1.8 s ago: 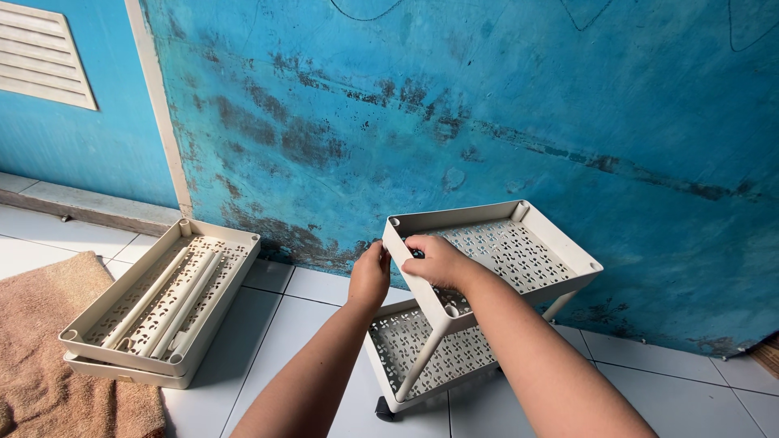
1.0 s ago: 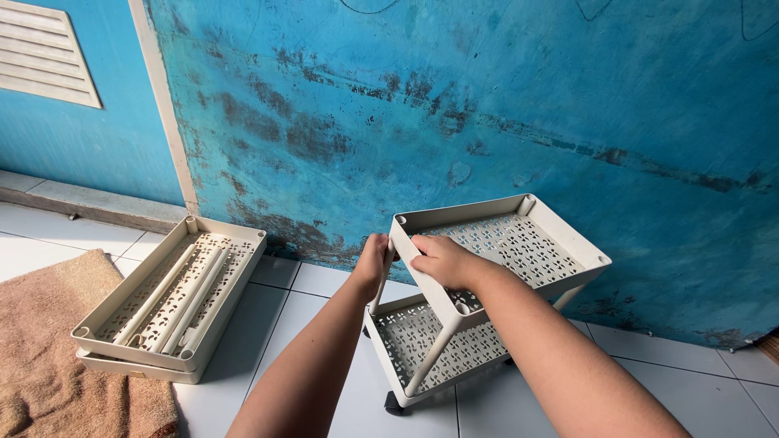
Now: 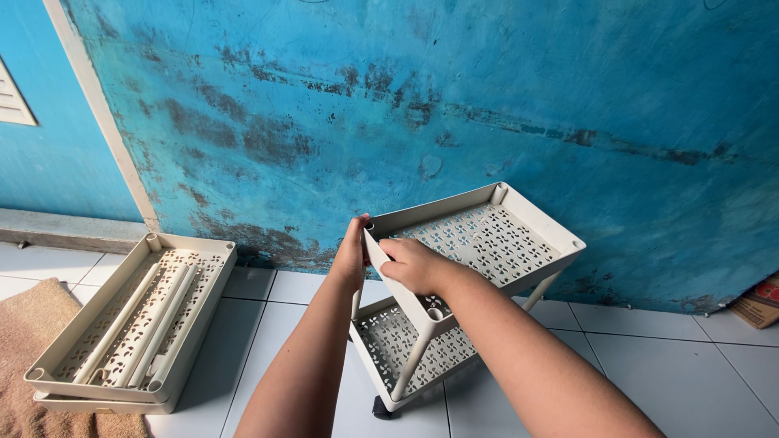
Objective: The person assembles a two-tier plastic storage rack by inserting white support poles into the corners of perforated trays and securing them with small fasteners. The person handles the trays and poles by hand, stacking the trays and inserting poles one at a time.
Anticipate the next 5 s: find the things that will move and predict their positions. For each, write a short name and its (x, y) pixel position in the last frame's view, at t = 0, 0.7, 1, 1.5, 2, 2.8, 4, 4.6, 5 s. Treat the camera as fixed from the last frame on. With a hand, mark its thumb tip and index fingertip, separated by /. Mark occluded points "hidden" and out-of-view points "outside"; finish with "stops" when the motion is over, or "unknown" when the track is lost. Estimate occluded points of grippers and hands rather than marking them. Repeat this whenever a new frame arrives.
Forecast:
white two-tier wheeled rack: (453, 282) (449, 285) (458, 289) (459, 287) (439, 282) (387, 267) (384, 277) (375, 279) (373, 277)
left hand: (364, 216)/(373, 227) (402, 271)/(421, 296) (408, 280)/(431, 326) (409, 286)/(429, 317) (358, 265)/(383, 292) (311, 224)/(283, 206) (285, 250)/(289, 237) (412, 295)/(369, 251) (406, 299)/(366, 253)
right hand: (385, 264)/(383, 260) (404, 262)/(404, 272) (418, 284)/(410, 277) (422, 285)/(413, 274) (372, 266)/(370, 250) (502, 251)/(462, 263) (478, 275)/(459, 283) (472, 285)/(451, 288) (471, 221)/(445, 228)

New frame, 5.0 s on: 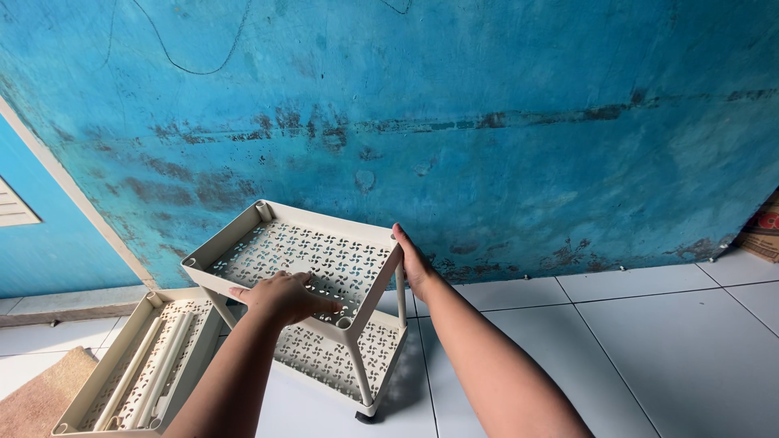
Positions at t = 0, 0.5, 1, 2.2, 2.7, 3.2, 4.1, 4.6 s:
white two-tier wheeled rack: (314, 299) (319, 296) (316, 296) (290, 320) (284, 322) (285, 324) (312, 294) (320, 265)
left hand: (339, 314)/(306, 278) (363, 299)/(324, 277) (348, 303)/(316, 273) (352, 331)/(328, 257) (354, 333)/(330, 259) (357, 330)/(333, 258) (294, 307)/(288, 267) (347, 266)/(317, 257)
right hand: (399, 228)/(389, 238) (413, 236)/(401, 253) (419, 243)/(396, 255) (352, 269)/(341, 274) (346, 276)/(333, 266) (370, 275)/(354, 270) (365, 303)/(386, 271) (400, 230)/(398, 220)

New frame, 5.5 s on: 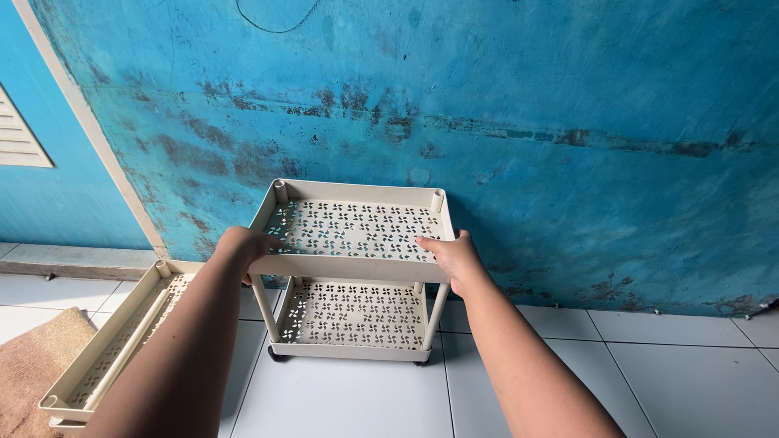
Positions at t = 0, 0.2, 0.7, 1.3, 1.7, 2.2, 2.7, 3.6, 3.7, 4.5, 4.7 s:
white two-tier wheeled rack: (353, 268) (353, 269) (356, 272) (376, 269) (385, 270) stops
small white plastic hook: hidden hidden hidden hidden hidden hidden hidden (169, 384) (159, 376) (210, 352) (263, 338)
left hand: (278, 249)/(272, 251) (283, 249)/(267, 261) (289, 243)/(263, 263) (307, 235)/(280, 247) (239, 252)/(223, 254) (112, 386)/(105, 378) (118, 401)/(76, 388) (134, 407)/(97, 406) (134, 405)/(98, 404) (204, 358)/(224, 372) (255, 346)/(265, 359)
right hand: (418, 239)/(445, 235) (419, 247)/(453, 229) (420, 250)/(443, 230) (462, 237)/(484, 230) (442, 250)/(461, 226) (243, 346)/(229, 318) (197, 396)/(197, 382) (163, 389)/(165, 387) (155, 385)/(159, 382) (210, 367)/(214, 364) (258, 346)/(268, 325)

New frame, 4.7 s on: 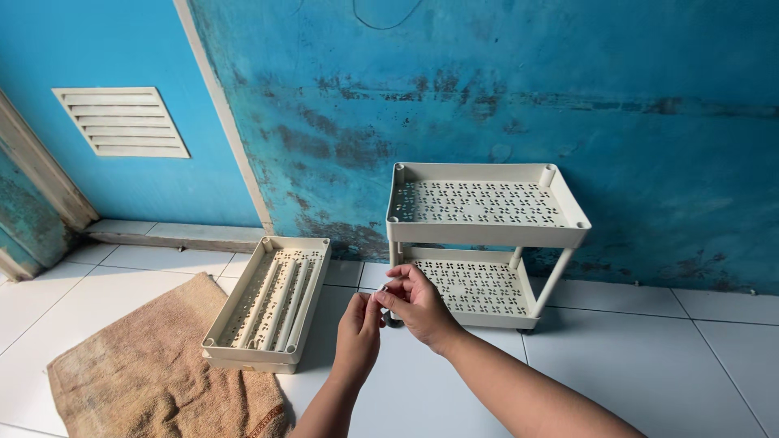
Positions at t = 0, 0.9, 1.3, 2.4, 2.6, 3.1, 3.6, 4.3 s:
small white plastic hook: (382, 290) (592, 236) (456, 180) (389, 187) (390, 189) (387, 188) (384, 189) (379, 191)
left hand: (375, 297)/(381, 309) (407, 214)/(387, 204) (412, 216)/(394, 223) (413, 212)/(398, 223) (412, 213)/(398, 224) (409, 215)/(392, 195) (330, 234)/(315, 218) (256, 355)/(236, 333)
right hand: (383, 293)/(387, 278) (604, 227)/(599, 225) (458, 179)/(459, 174) (388, 184)/(393, 185) (387, 185)/(394, 189) (393, 185)/(395, 174) (365, 208)/(364, 205) (299, 326)/(300, 325)

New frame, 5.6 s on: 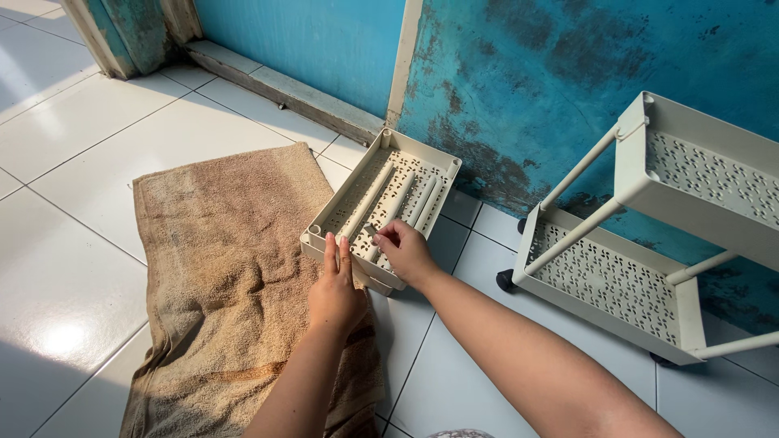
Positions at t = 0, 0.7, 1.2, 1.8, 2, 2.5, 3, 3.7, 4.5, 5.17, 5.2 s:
white two-tier wheeled rack: (667, 231) (667, 231) (667, 231) (667, 231) (684, 236) (693, 238) (697, 240) (687, 238) stops
white perforated tray: (387, 204) (387, 204) (387, 204) (387, 204) (387, 204) (387, 204) (387, 204) (387, 204) (387, 204) (405, 210) (403, 210)
small white plastic hook: (371, 231) (521, 212) (672, 210) (682, 125) (645, 126) (631, 138) (622, 146) (628, 146) (635, 146) stops
left hand: (361, 295)/(341, 238) (518, 228)/(509, 220) (654, 237)/(639, 228) (626, 167)/(585, 159) (633, 168)/(602, 158) (629, 170)/(609, 176) (635, 166)/(614, 176) (581, 193)/(566, 185) (385, 302)/(366, 247) (375, 285)/(364, 252) (374, 280)/(364, 252)
right hand: (374, 236)/(377, 238) (522, 228)/(509, 215) (648, 221)/(637, 202) (668, 124)/(672, 110) (633, 130)/(633, 120) (630, 136)/(622, 128) (617, 138)/(616, 140) (671, 176)/(684, 141) (416, 270)/(416, 260) (398, 260)/(412, 241) (399, 259)/(411, 239)

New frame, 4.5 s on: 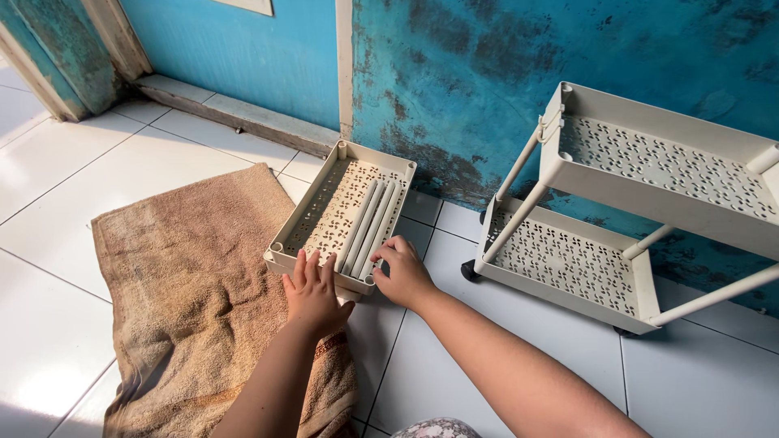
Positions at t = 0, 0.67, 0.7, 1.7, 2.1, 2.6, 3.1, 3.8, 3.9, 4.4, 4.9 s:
white two-tier wheeled rack: (621, 209) (621, 209) (621, 209) (621, 209) (621, 209) (621, 209) (621, 209) (621, 209) (621, 209) (570, 217) (577, 220)
white perforated tray: (344, 214) (361, 215) (360, 216) (343, 216) stops
white support pole: (380, 226) (380, 226) (380, 226) (380, 226) (356, 225) (371, 219) (448, 180) outside outside outside outside
left hand: (352, 305)/(329, 255) (342, 290)/(328, 260) (341, 285)/(328, 260) (351, 290)/(325, 273) (353, 293)/(322, 271) (334, 246)/(331, 231) (436, 191)/(420, 175) outside (778, 170)/(757, 139) (541, 131)/(508, 119) (534, 123)/(522, 117)
right hand: (376, 270)/(375, 261) (362, 263)/(373, 244) (362, 262)/(373, 242) (352, 261)/(367, 259) (351, 243)/(355, 261) (377, 244)/(380, 255) (451, 241)/(448, 238) outside outside outside outside

